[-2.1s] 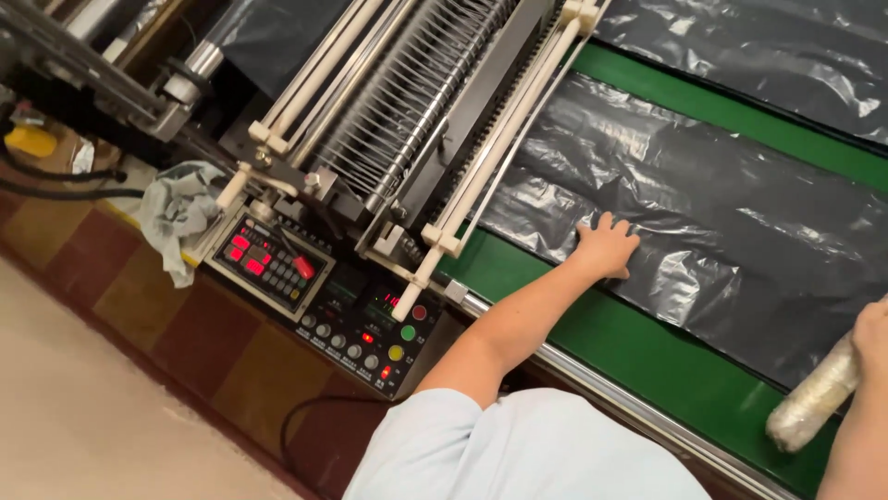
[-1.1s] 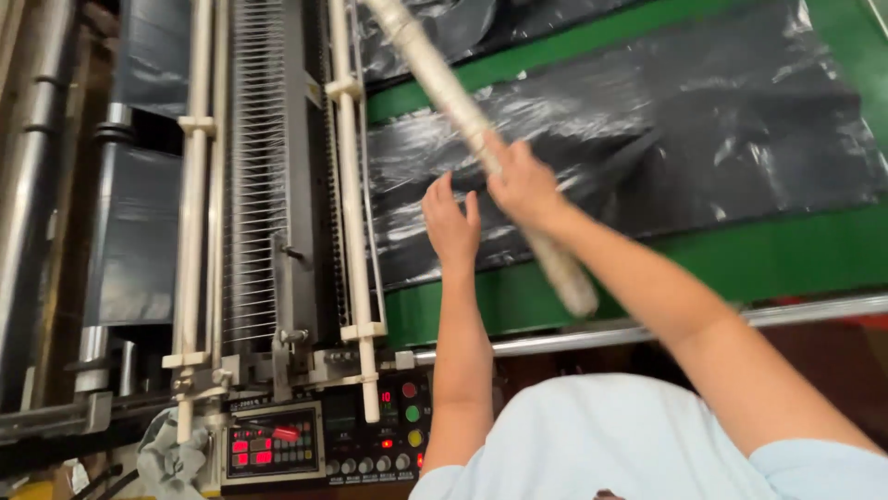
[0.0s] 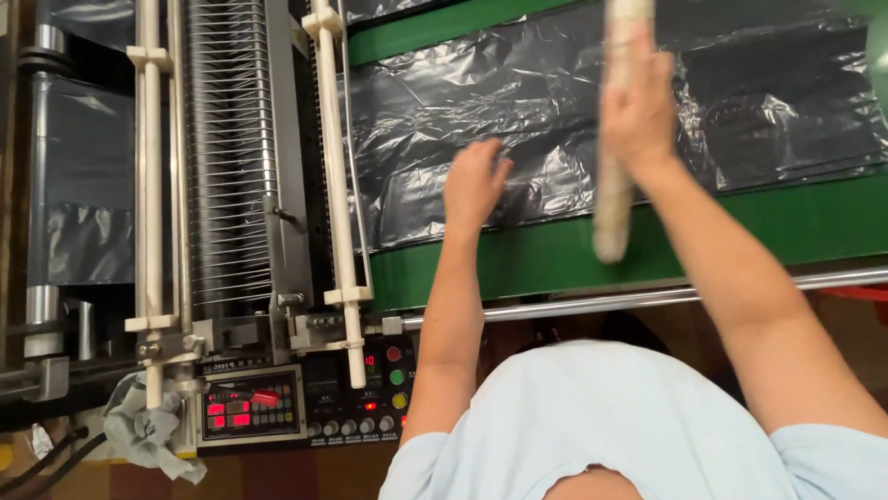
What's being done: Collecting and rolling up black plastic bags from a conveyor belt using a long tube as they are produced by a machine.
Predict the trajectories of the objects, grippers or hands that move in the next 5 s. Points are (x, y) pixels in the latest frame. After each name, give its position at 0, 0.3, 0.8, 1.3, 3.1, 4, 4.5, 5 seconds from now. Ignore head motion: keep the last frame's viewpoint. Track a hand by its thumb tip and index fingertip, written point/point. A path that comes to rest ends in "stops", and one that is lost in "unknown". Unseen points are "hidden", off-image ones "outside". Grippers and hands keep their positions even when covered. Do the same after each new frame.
long white plastic-wrapped tube: (622, 104) (463, 134) (642, 89) (721, 97) (697, 45) (482, 93) (721, 128) (611, 115)
left hand: (505, 163)/(499, 149) (438, 145)/(429, 129) (510, 179)/(491, 145) (533, 210)/(532, 185) (531, 186)/(530, 161) (461, 143)/(438, 123) (525, 200)/(513, 164) (502, 152)/(489, 128)
right hand: (618, 88)/(636, 29) (470, 153)/(462, 103) (629, 76)/(650, 28) (712, 83)/(732, 36) (685, 56)/(710, 8) (486, 115)/(485, 70) (721, 48)/(721, 56) (603, 82)/(618, 29)

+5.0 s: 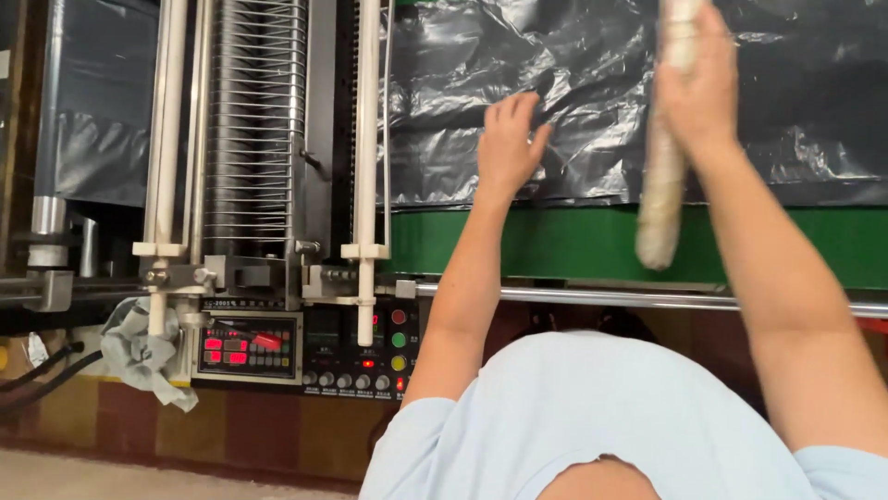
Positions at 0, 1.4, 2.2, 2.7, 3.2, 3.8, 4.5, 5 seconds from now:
long white plastic-wrapped tube: (673, 104) (829, 128) (513, 125) (590, 109) (573, 123) (553, 109) (513, 59) (799, 67)
left hand: (545, 128)/(536, 99) (599, 189)/(597, 155) (498, 108)/(482, 82) (560, 112)/(558, 83) (566, 109)/(562, 82) (542, 102)/(530, 70) (505, 106)/(497, 82) (571, 185)/(582, 160)
right hand: (673, 66)/(704, 7) (849, 64)/(876, 32) (512, 134)/(507, 83) (582, 119)/(602, 66) (572, 138)/(583, 93) (549, 117)/(558, 63) (523, 96)/(530, 40) (795, 59)/(830, 20)

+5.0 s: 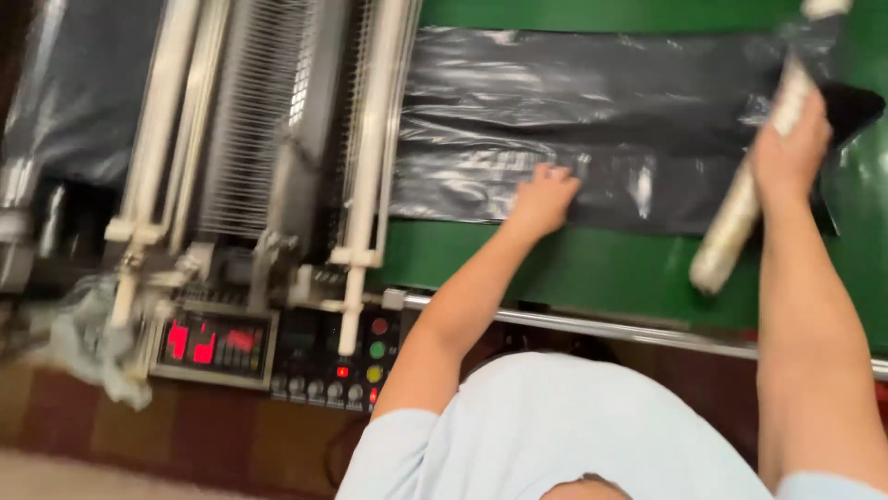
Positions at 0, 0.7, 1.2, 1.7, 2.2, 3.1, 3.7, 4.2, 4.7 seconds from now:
long white plastic-wrapped tube: (777, 132) (767, 158) (539, 146) (534, 136) (766, 167) (525, 146) (712, 200) (812, 167) (600, 103)
left hand: (560, 213)/(573, 190) (585, 219)/(576, 211) (515, 129)/(509, 110) (508, 130)/(505, 115) (562, 204)/(563, 172) (502, 130)/(497, 109) (555, 190)/(549, 150) (566, 222)/(564, 193) (534, 132)/(523, 107)
right hand: (774, 125)/(808, 94) (773, 128)/(813, 85) (536, 149)/(550, 98) (533, 149)/(543, 99) (765, 154)/(798, 122) (526, 161)/(534, 108) (703, 136)/(715, 135) (804, 157)/(841, 120) (600, 116)/(607, 88)

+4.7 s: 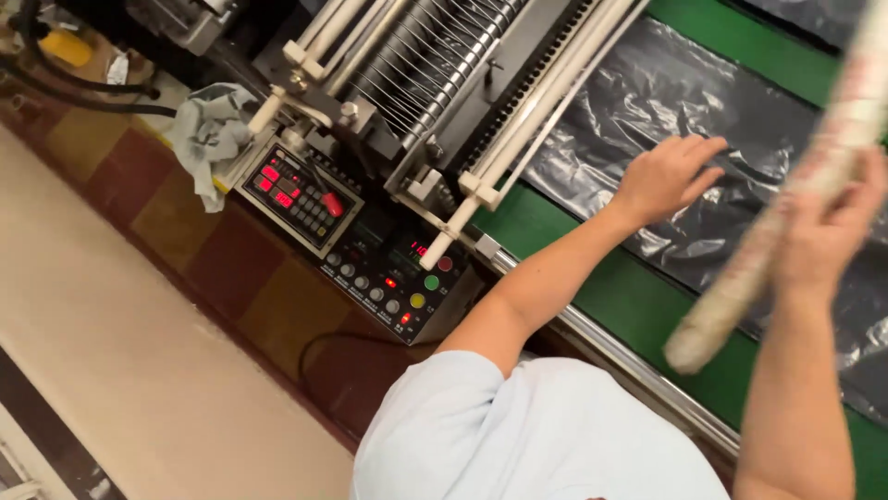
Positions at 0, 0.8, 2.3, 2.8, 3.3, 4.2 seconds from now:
long white plastic-wrapped tube: (819, 181) outside (849, 252) (834, 228) (817, 199) outside
left hand: (720, 174)/(724, 144) (694, 245)/(715, 198) (702, 207)/(698, 165) (685, 245)/(696, 203) (718, 166)/(716, 128) (707, 244)/(718, 198)
right hand: (810, 194)/(837, 170) outside (844, 244)/(852, 235) unknown

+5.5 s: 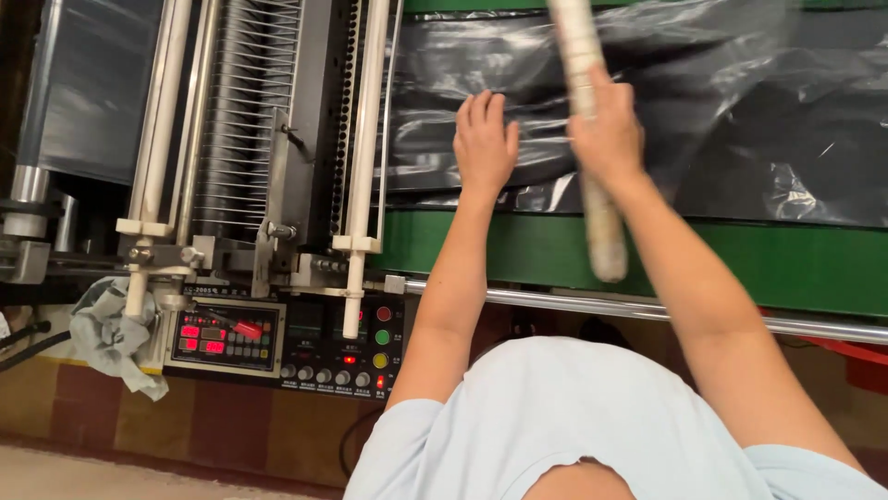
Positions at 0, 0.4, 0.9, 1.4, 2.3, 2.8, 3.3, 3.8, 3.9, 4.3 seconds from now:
long white plastic-wrapped tube: (587, 111) (814, 115) (661, 120) (490, 133) (779, 144) (673, 100) (528, 96) (800, 145) (802, 147) (767, 121)
left hand: (512, 123)/(500, 99) (551, 177)/(542, 146) (539, 138)/(530, 121) (467, 108)/(455, 88) (569, 185)/(563, 172) (542, 114)/(536, 98) (501, 104)/(482, 80) (571, 171)/(564, 133) (571, 178)/(567, 141) (561, 167)/(558, 142)
right hand: (579, 121)/(592, 66) (797, 126)/(837, 85) (656, 99)/(684, 51) (486, 135)/(482, 79) (771, 117)/(793, 91) (665, 82)/(683, 60) (534, 116)/(533, 62) (792, 121)/(826, 76) (795, 123)/(831, 80) (784, 82)/(839, 29)

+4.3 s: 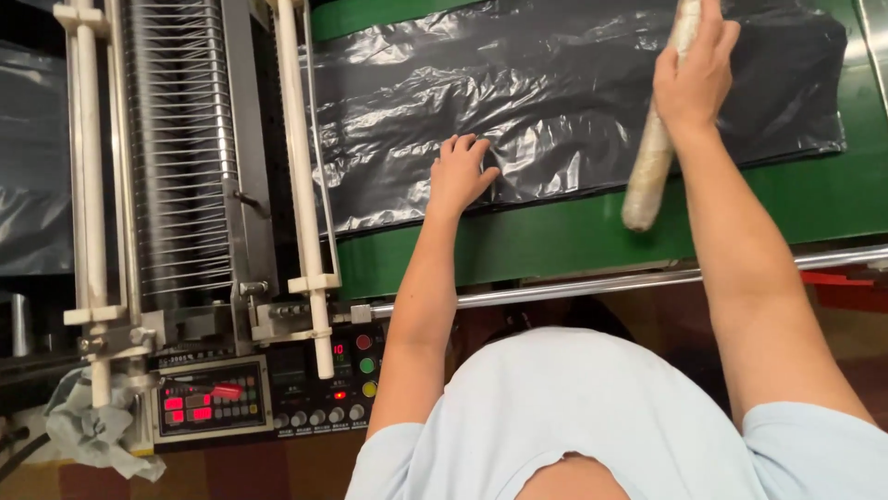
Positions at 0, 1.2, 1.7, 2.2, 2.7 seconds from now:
long white plastic-wrapped tube: (669, 90) (691, 88) (620, 69) (421, 136) (481, 106)
left hand: (493, 170)/(486, 146) (500, 184)/(487, 149) (481, 149)/(472, 126) (419, 118)/(400, 101) (474, 148)/(452, 130)
right hand: (676, 51)/outside (684, 62)/(703, 14) (614, 48)/outside (422, 143)/(407, 93) (484, 118)/(483, 65)

